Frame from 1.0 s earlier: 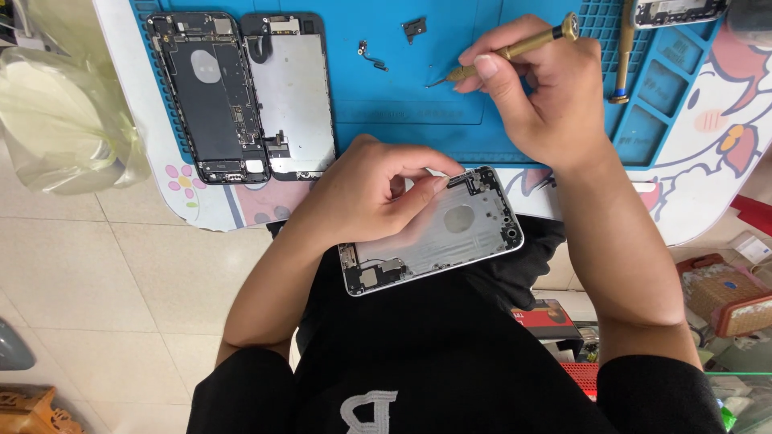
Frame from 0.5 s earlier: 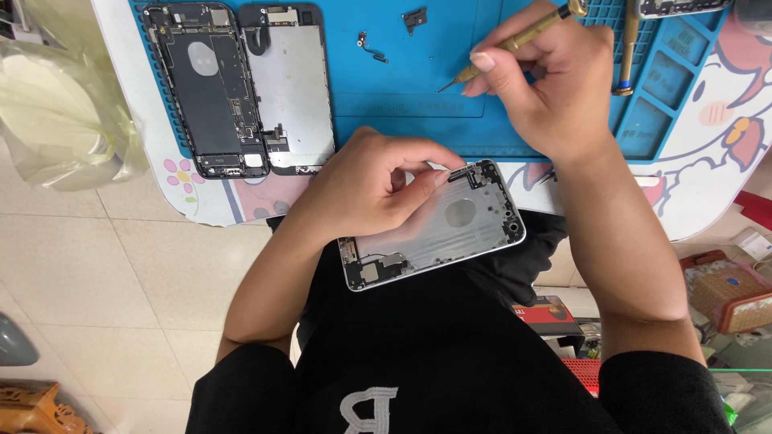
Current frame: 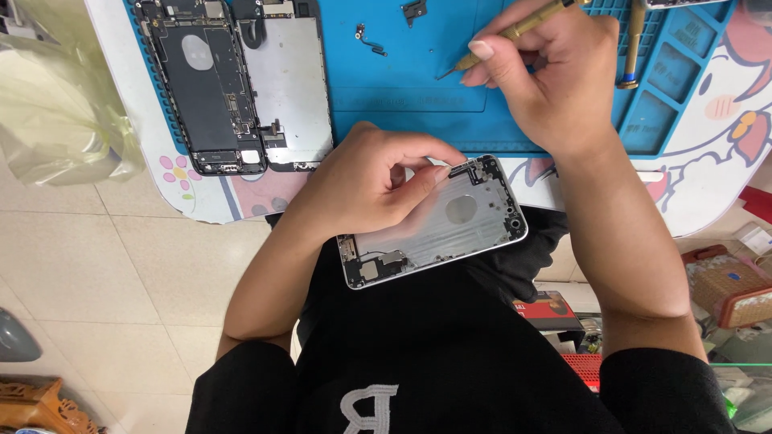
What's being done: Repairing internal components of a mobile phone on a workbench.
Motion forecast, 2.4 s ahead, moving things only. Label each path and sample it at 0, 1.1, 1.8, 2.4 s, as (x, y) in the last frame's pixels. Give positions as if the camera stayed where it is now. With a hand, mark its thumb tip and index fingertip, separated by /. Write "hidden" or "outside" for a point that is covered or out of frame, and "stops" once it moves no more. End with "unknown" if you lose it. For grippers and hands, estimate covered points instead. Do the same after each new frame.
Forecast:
gold precision screwdriver: (513, 33) (525, 42) (522, 46) (577, 112)
right hand: (486, 36)/(489, 44) (514, 45)/(489, 50) (509, 47)/(489, 56) (553, 112)/(548, 104)

